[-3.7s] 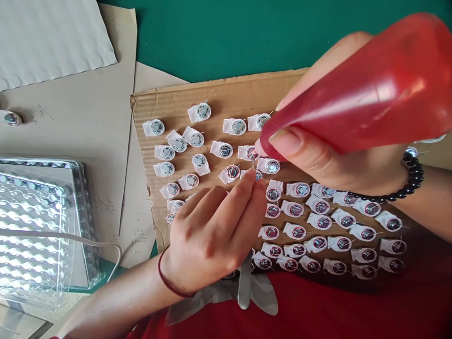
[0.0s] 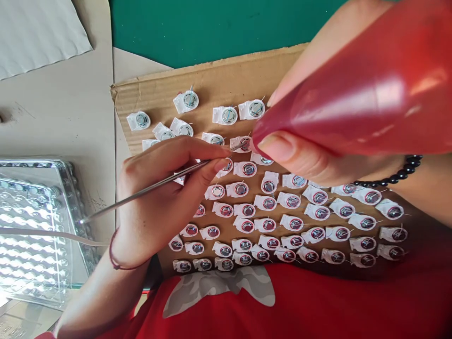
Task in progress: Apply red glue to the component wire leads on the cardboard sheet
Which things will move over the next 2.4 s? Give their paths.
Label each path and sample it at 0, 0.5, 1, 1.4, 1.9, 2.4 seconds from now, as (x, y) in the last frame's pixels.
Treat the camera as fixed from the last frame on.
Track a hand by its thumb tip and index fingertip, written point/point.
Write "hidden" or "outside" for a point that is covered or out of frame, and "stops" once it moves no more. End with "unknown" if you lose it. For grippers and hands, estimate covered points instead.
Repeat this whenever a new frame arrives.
metal tweezers: (161, 183) (170, 184) stops

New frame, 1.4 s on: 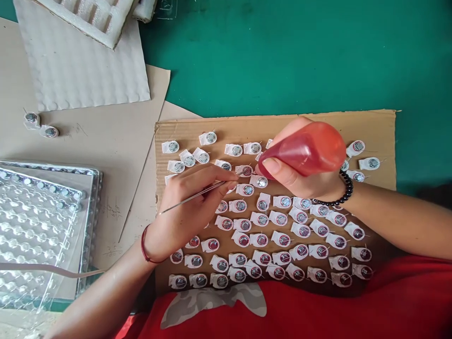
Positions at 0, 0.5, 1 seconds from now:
red glue squeeze bottle: (305, 151) (306, 147) (308, 141)

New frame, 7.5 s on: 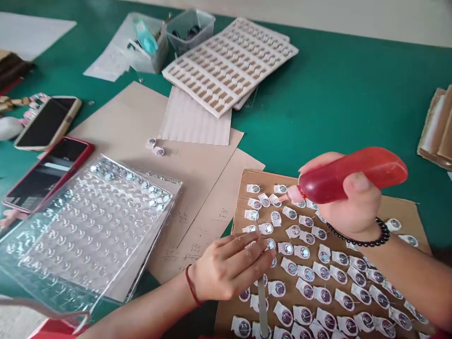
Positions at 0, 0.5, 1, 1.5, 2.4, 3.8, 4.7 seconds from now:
red glue squeeze bottle: (350, 176) (309, 177) (298, 181) (287, 198) (282, 200) (285, 199) (296, 205)
metal tweezers: (261, 281) (263, 271) (266, 267) (267, 269) (268, 269) (267, 267) (265, 263)
left hand: (258, 271)/(276, 258) (259, 262)/(273, 248) (265, 257)/(274, 246) (266, 258)/(273, 244) (266, 259)/(274, 247) (266, 254)/(272, 244) (264, 253)/(272, 243)
right hand: (345, 176)/(308, 174) (302, 182)/(284, 182) (290, 188)/(277, 185) (267, 208)/(267, 201) (263, 210)/(263, 208) (265, 208)/(265, 202) (270, 210)/(271, 214)

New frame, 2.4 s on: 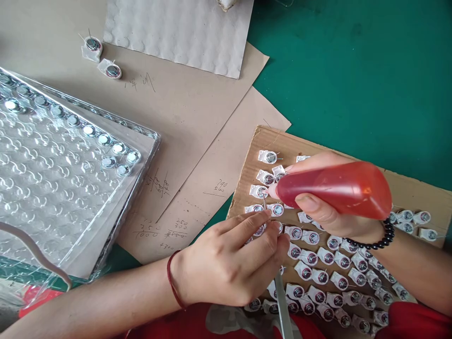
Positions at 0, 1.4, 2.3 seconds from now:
red glue squeeze bottle: (332, 188) (337, 187) (351, 198)
right hand: (290, 200)/(284, 191) (295, 196)/(289, 183) (300, 200)/(291, 198)

